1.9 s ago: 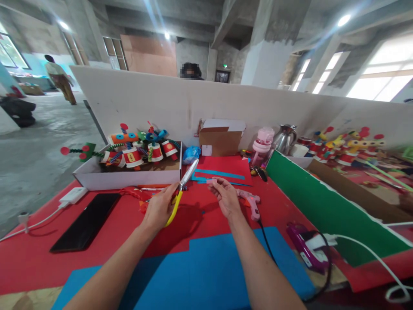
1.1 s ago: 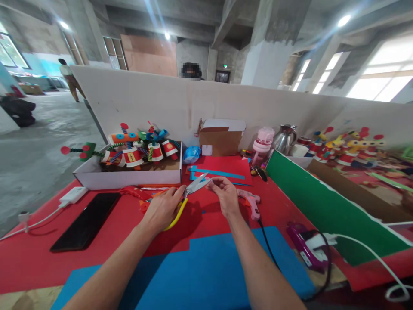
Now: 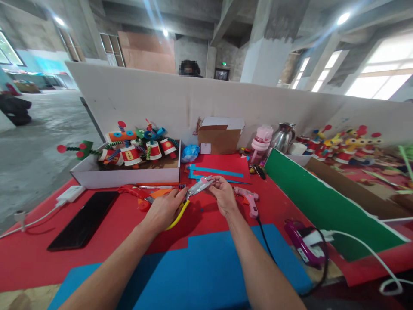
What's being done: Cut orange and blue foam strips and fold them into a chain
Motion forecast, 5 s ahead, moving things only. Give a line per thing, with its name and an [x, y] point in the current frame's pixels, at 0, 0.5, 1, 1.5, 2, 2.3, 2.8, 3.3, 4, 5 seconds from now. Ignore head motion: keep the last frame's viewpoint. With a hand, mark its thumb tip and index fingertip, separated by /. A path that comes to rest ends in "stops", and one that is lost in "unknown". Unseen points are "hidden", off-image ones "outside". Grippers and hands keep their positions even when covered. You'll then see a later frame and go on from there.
scissors with yellow and red handles: [188, 195] [188, 195] [189, 195] [184, 200] [190, 211] [188, 214] stops
pink and blue folded foam chain: [211, 180] [212, 181] [211, 182] [222, 182] [220, 182] [215, 184] [188, 176] [203, 182] [201, 185] [202, 187]
left hand: [182, 200]/[186, 189] [181, 202]/[187, 190] [183, 203]/[188, 194] [175, 203]/[181, 196] [179, 216]/[184, 210] [201, 192]/[209, 189] [193, 177]/[190, 176] [199, 183]/[197, 179] [202, 187]/[198, 184] [201, 189]/[200, 183]
right hand: [206, 184]/[210, 180] [205, 185]/[209, 182] [206, 184]/[210, 182] [227, 174]/[223, 176] [239, 176]/[226, 171] [227, 174]/[213, 174] [212, 177]/[206, 180] [202, 185]/[201, 181] [200, 188]/[199, 182] [203, 185]/[203, 186]

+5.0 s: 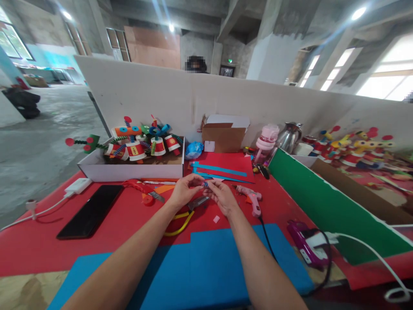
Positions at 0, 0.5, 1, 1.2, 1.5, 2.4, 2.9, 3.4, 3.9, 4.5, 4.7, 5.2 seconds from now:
pink and blue folded foam chain: [205, 184] [203, 185] [217, 178] [217, 178] [225, 174] [230, 172] [241, 169] [238, 169] [229, 171] [224, 174] [219, 177] [211, 180]
left hand: [205, 187]/[204, 181] [205, 187]/[205, 182] [206, 201]/[206, 205] [203, 205]/[206, 209] [212, 208]/[214, 213] unknown
right hand: [207, 182]/[206, 183] [206, 183]/[205, 182] [218, 175]/[219, 175] [218, 175]/[219, 175] [225, 172]/[227, 172] [232, 171]/[234, 171] [241, 169]/[243, 168] [240, 169]/[242, 169] [230, 171]/[233, 171] [225, 173]/[228, 173] [220, 174]/[222, 175] [212, 180]/[212, 179]

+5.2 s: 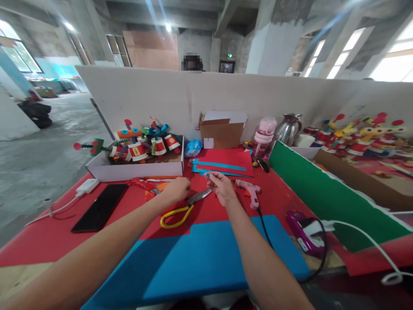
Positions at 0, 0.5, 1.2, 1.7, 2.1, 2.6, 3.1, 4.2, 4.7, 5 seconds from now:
pink and blue folded foam chain: [207, 175] [208, 175] [205, 176] [197, 181] [195, 184] [193, 184] [202, 176] [197, 182] [204, 181] [205, 181]
striped folded foam chain: hidden hidden [185, 180] [185, 179] [191, 185] [191, 184] [186, 178] [193, 182] [196, 181] [196, 180]
left hand: [186, 189]/[187, 193] [194, 189]/[195, 186] [180, 175]/[183, 174] [180, 177]/[183, 177] [193, 189]/[195, 180] [190, 187]/[194, 183] [180, 178]/[184, 180] [193, 182]/[200, 181] [193, 182]/[196, 179] [191, 182]/[195, 178]
right hand: [208, 174]/[209, 174] [209, 174]/[211, 173] [206, 176]/[207, 175] [197, 182]/[200, 178] [193, 186]/[196, 181] [195, 182]/[194, 183] [202, 177]/[205, 177] [197, 179]/[200, 183] stops

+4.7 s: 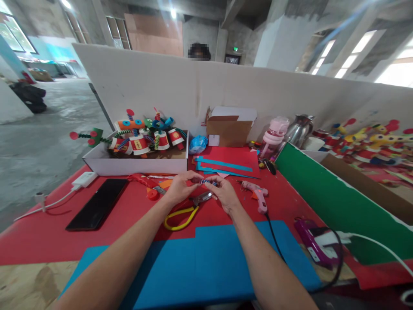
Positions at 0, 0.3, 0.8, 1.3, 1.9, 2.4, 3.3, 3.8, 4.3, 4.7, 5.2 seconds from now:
pink and blue folded foam chain: [212, 182] [213, 182] [215, 181] [213, 179] [204, 185] [195, 175] [201, 179] stops
striped folded foam chain: [203, 182] [203, 180] [195, 182] stops
orange foam strip: hidden hidden hidden hidden hidden hidden hidden [183, 164] [182, 159] [173, 177] [171, 179]
left hand: [200, 183]/[203, 179] [198, 182]/[202, 178] [190, 182]/[192, 180] [187, 174]/[191, 175] [203, 187]/[206, 182] [193, 176]/[195, 175] [178, 175]/[179, 175] [177, 166]/[178, 168] [174, 159]/[172, 161] [166, 174]/[170, 176] [165, 182]/[166, 184]
right hand: [205, 183]/[206, 181] [206, 182]/[208, 180] [214, 173]/[212, 179] [212, 179]/[212, 176] [203, 186]/[206, 182] [211, 178]/[213, 177] stops

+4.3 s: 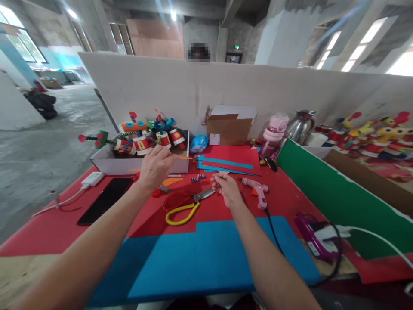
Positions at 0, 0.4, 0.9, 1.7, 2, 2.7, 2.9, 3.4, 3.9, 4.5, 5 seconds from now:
orange foam strip: [182, 158] [174, 175] stops
left hand: [174, 157]/[173, 160] [168, 173]/[172, 174] [166, 180]/[168, 182] [174, 180]/[175, 184] [169, 180]/[169, 184] [143, 210]/[150, 211] [152, 202]/[160, 201] [181, 182]/[188, 186] [186, 184]/[189, 185] [191, 187]/[193, 192] [191, 188]/[192, 195]
right hand: [213, 175]/[214, 176] [212, 176]/[213, 176] [213, 177]/[215, 176] [214, 175]/[215, 175] [214, 175]/[215, 175] [209, 175]/[210, 177] [210, 174]/[210, 178] [169, 221]/[177, 227] [170, 221]/[174, 226] [231, 171]/[228, 159] [230, 161]/[227, 162]

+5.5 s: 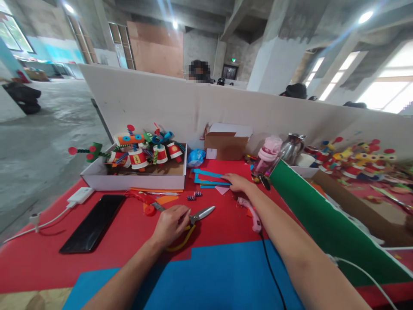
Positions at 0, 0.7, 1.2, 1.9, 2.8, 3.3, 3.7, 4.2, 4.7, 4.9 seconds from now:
blue foam strip: [208, 187] [208, 187] [208, 187] [208, 187] [208, 187] [208, 187] [208, 187] [208, 187] [208, 187] [258, 186]
left hand: [188, 211]/[187, 218] [189, 211]/[188, 220] [190, 212]/[188, 221] [190, 213]/[188, 223] [192, 215]/[189, 224] [189, 212]/[187, 221] [181, 209]/[180, 216] [197, 200]/[203, 197] [206, 187]/[205, 189] [207, 185]/[206, 188]
right hand: [232, 186]/[220, 177] [227, 176]/[224, 175] [232, 173]/[227, 169] [226, 174]/[224, 169] [231, 170]/[231, 170] [228, 172]/[228, 170] [205, 197]/[201, 199] [191, 226]/[187, 229] [195, 220]/[190, 222] [195, 219]/[191, 221]

